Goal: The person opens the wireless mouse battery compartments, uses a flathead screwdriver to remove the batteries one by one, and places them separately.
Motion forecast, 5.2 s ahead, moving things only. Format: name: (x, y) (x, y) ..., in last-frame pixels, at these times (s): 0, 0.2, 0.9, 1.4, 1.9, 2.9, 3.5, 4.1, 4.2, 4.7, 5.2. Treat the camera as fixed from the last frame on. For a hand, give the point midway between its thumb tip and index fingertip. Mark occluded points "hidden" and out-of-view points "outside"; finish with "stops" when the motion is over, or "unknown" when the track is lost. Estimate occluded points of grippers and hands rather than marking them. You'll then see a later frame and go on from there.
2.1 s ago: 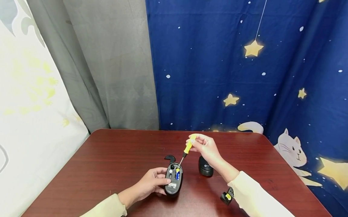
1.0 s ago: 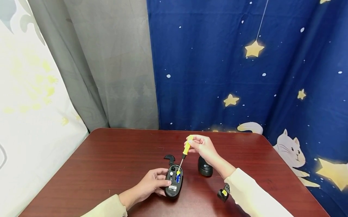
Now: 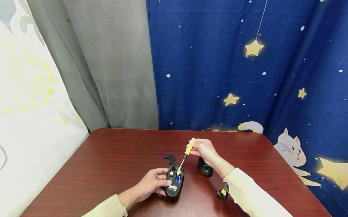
yellow-handled screwdriver: (187, 153) (187, 153) (187, 153) (191, 148) (201, 150) (223, 157) (233, 148) (234, 150) (234, 151) (234, 155) (232, 159)
right hand: (186, 143) (186, 144) (188, 143) (193, 138) (201, 140) (222, 146) (237, 141) (239, 150) (239, 152) (240, 156) (237, 163)

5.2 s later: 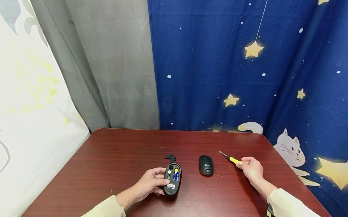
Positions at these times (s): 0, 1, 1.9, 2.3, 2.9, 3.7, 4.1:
right hand: (237, 163) (235, 168) (234, 169) (235, 167) (236, 158) (223, 150) (209, 153)

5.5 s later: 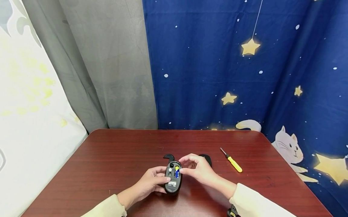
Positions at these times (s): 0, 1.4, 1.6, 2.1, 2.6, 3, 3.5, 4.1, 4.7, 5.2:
right hand: (176, 166) (173, 172) stops

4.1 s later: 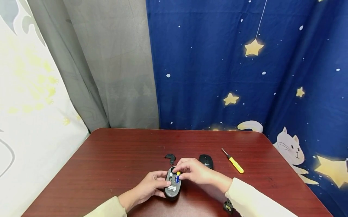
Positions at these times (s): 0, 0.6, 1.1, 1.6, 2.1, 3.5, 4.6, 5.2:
gray and black wireless mouse: (173, 183) (173, 183) (172, 183) (172, 183) (171, 182) (167, 182) (163, 183) (162, 183)
blue and yellow battery: (178, 177) (178, 178) (178, 176) (179, 171) (179, 165) (170, 155) (164, 159) (164, 160)
left hand: (168, 180) (168, 181) (168, 180) (168, 180) (167, 180) (162, 180) (158, 181) (156, 181)
right hand: (172, 176) (174, 178) (174, 175) (176, 170) (176, 164) (169, 156) (162, 162) (160, 163)

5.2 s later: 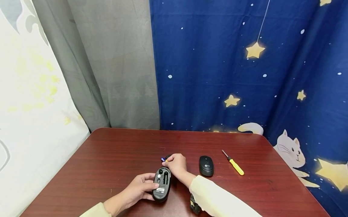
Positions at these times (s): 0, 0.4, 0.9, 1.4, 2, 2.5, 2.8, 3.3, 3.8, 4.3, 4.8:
gray and black wireless mouse: (162, 184) (161, 184) (159, 183) (157, 182) (154, 178) (147, 170) (146, 166) (145, 159) (144, 160) (144, 159) (144, 162)
left hand: (156, 182) (155, 182) (154, 182) (152, 180) (148, 176) (141, 169) (140, 164) (141, 159) (140, 159) (141, 157) (140, 162)

